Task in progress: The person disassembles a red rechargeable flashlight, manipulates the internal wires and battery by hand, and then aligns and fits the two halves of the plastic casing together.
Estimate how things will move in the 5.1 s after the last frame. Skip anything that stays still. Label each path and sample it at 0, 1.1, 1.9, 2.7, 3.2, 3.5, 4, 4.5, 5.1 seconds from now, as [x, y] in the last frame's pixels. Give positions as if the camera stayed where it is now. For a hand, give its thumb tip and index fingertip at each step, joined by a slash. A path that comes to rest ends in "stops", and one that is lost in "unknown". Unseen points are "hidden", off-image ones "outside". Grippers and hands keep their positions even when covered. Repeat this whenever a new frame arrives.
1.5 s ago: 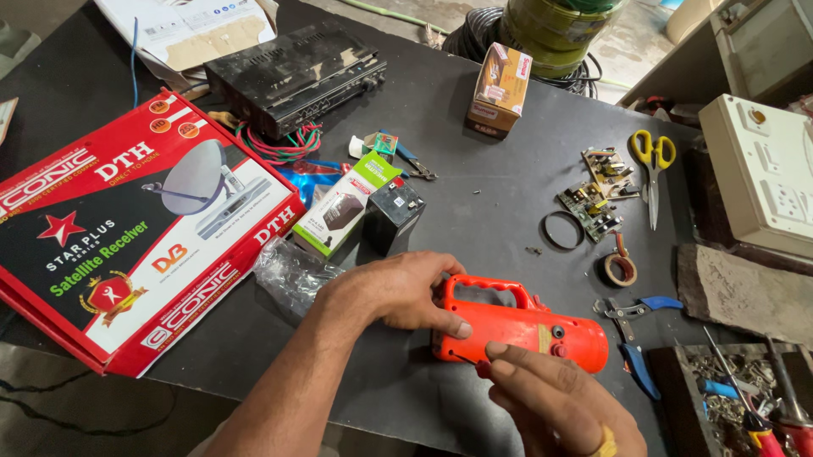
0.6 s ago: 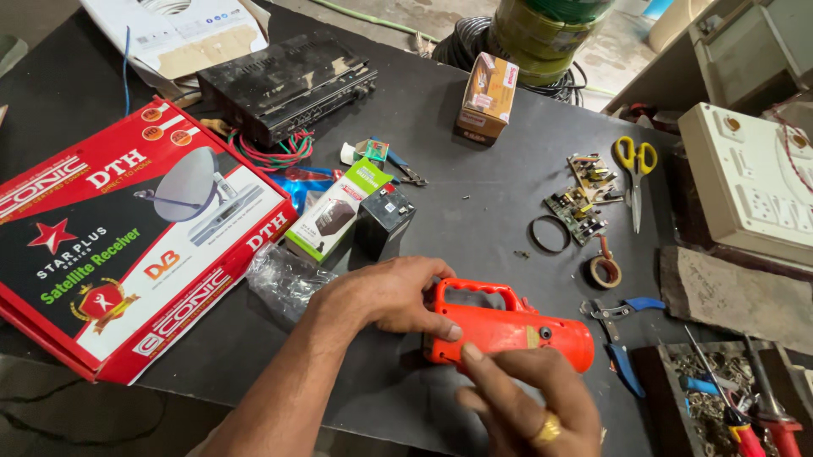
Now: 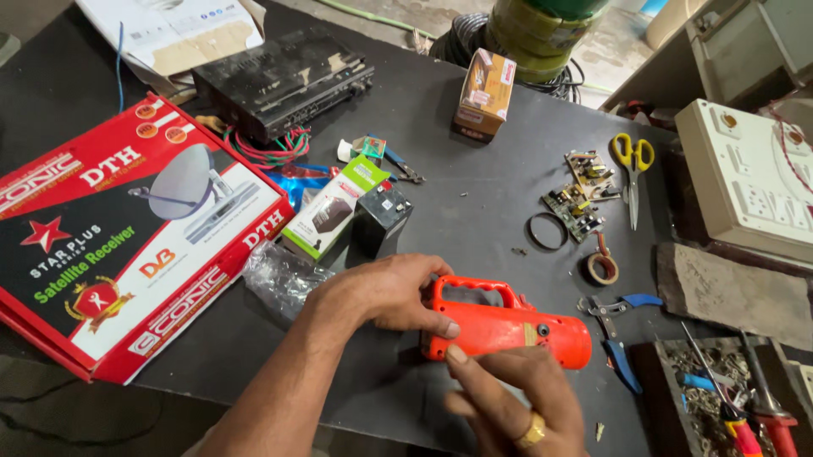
right hand: [446, 397]/[454, 364] [454, 384]/[455, 351] [455, 382]/[459, 341] [448, 373]/[452, 343] [448, 383]/[450, 346] [457, 383]/[448, 353] [453, 381]/[461, 347] [461, 355]/[491, 324] [479, 192]/[468, 180]

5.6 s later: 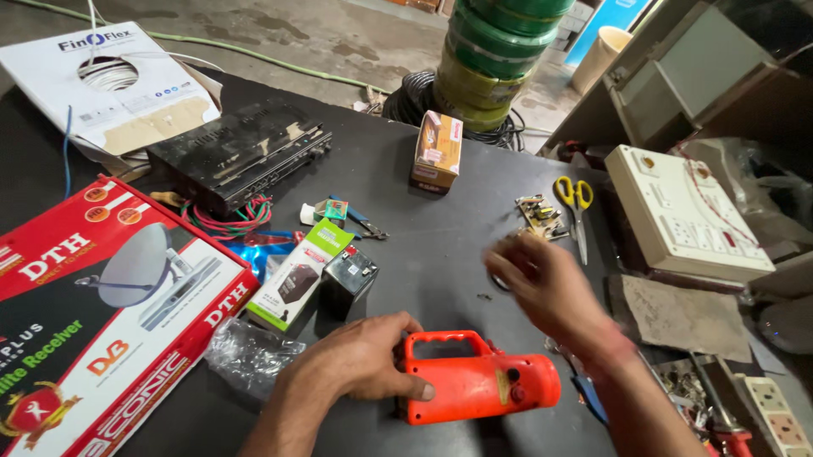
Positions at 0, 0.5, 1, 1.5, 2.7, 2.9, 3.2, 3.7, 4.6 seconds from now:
red rechargeable flashlight: [478, 383] [475, 389] [478, 400] [489, 398] [479, 407] stops
red-handled screwdriver: hidden hidden [584, 392] [594, 404] [571, 413] [572, 412] [582, 402] [602, 382] [608, 388]
left hand: [423, 400]/[409, 339] [431, 401]/[424, 347] [470, 429]/[459, 334] [500, 442]/[496, 362] [484, 424]/[491, 364] stops
right hand: [489, 266]/[490, 266] [548, 364]/[544, 356] [550, 380]/[543, 381] [555, 393]/[544, 389] [531, 412]/[531, 404] [529, 409]/[531, 404] [593, 369]/[571, 355] [646, 374]/[643, 354] [583, 383]/[619, 349]

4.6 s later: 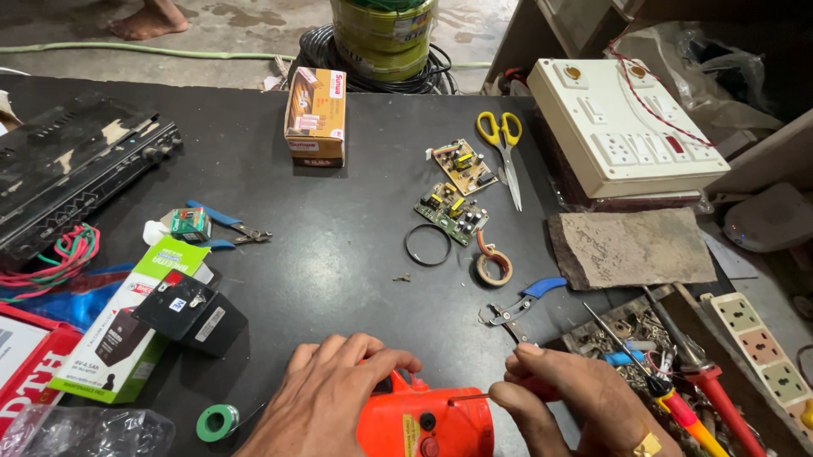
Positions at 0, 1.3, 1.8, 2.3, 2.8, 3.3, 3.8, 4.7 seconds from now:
red-handled screwdriver: [521, 390] [466, 412] [471, 400] [460, 408] [458, 408] [461, 405] [468, 400] [468, 404]
left hand: [404, 451]/[408, 367] outside/[403, 374] outside/[405, 366] outside/[404, 371] outside/[407, 370] outside/[411, 367] outside/[405, 371] outside/[403, 373]
right hand: [495, 385]/[526, 337] [465, 434]/[465, 385] [482, 410]/[480, 372] [453, 404]/[453, 361] [454, 410]/[453, 377] [475, 407]/[461, 365] [464, 400]/[464, 354] [463, 415]/[460, 367]

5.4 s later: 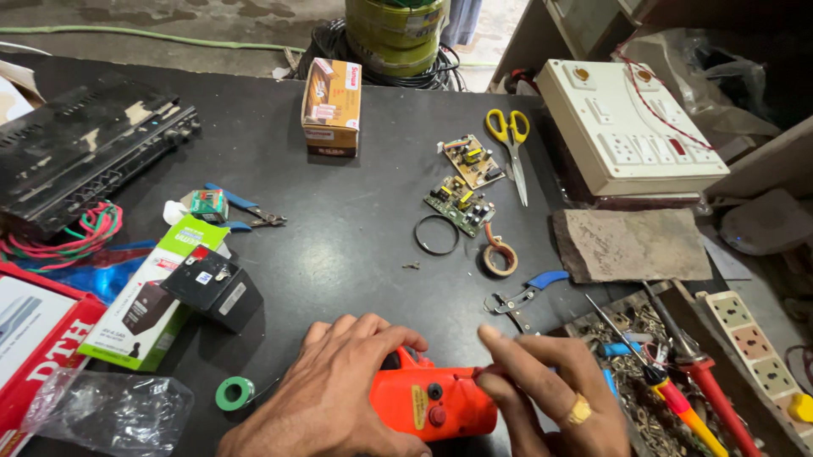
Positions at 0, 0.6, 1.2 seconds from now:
red-handled screwdriver: [486, 372] [482, 365] [564, 398]
right hand: [486, 368]/[491, 326] [476, 373]/[480, 326] [634, 355]/[583, 370]

